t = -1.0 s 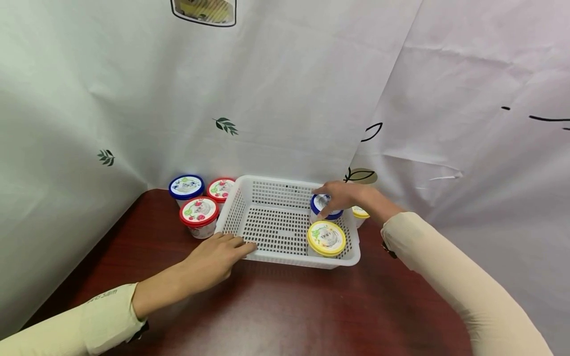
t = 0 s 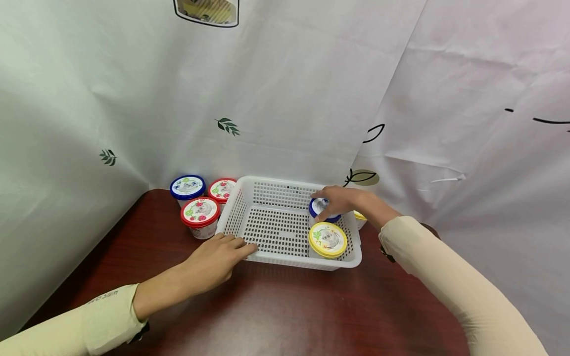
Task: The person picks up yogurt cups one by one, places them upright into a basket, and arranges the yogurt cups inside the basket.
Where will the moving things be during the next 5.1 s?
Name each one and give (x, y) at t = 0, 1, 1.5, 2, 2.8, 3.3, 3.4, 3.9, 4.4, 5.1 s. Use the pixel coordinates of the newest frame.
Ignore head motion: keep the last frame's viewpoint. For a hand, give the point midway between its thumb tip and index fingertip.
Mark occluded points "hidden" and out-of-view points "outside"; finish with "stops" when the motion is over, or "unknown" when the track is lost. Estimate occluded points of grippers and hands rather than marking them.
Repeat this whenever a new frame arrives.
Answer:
right hand: (309, 208) (309, 208) (316, 204) (324, 203) (334, 202) (340, 202) (342, 201) (348, 203) (354, 207) (350, 211)

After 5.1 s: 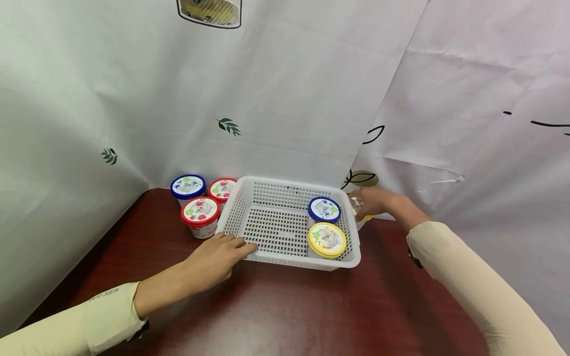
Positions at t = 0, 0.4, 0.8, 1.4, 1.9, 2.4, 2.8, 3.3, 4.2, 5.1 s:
yogurt cup with yellow lid: (361, 215) (361, 215) (363, 216) (365, 218) (365, 219) (368, 219) (369, 220) (374, 216) (376, 209) (374, 205)
right hand: (349, 212) (348, 212) (350, 213) (351, 214) (350, 216) (355, 220) (356, 219) (364, 215) (366, 208) (362, 204)

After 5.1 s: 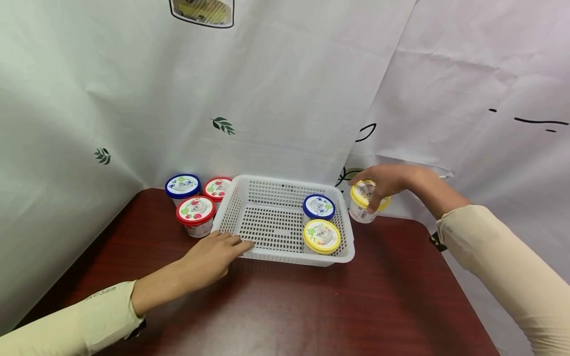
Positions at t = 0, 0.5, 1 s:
yogurt cup with yellow lid: (367, 202) (361, 199) (355, 199)

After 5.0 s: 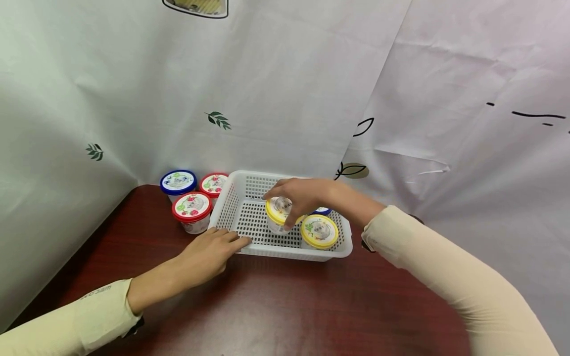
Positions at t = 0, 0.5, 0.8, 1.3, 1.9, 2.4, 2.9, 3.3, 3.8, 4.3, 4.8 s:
yogurt cup with yellow lid: (282, 215) (282, 220) (282, 223) (280, 226) stops
left hand: (233, 249) (233, 248) (234, 249) (233, 249) (233, 249) (234, 249) (239, 250) (238, 245) (223, 215) (201, 201) (200, 205)
right hand: (267, 216) (267, 221) (268, 225) (266, 229) (265, 232) (265, 232) (264, 230) (268, 222) (281, 226) (296, 231) (315, 246)

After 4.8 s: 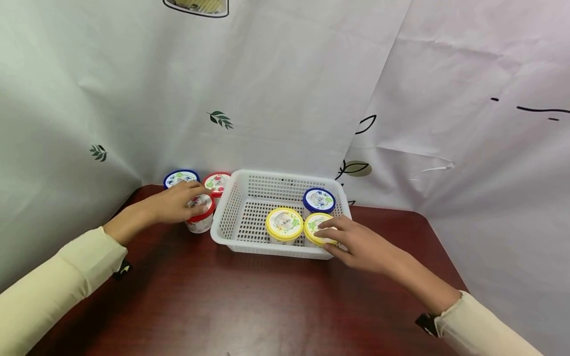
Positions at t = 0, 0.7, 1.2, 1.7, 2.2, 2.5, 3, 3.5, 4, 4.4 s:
yogurt cup with red lid: (198, 213) (200, 213) (199, 217) (196, 221) (194, 221) (193, 221) (188, 216) (186, 208) (186, 207) (185, 201)
left hand: (203, 204) (205, 211) (202, 218) (197, 222) (198, 222) (197, 222) (191, 220) (188, 211) (189, 206) (188, 199)
right hand: (318, 245) (330, 257) stops

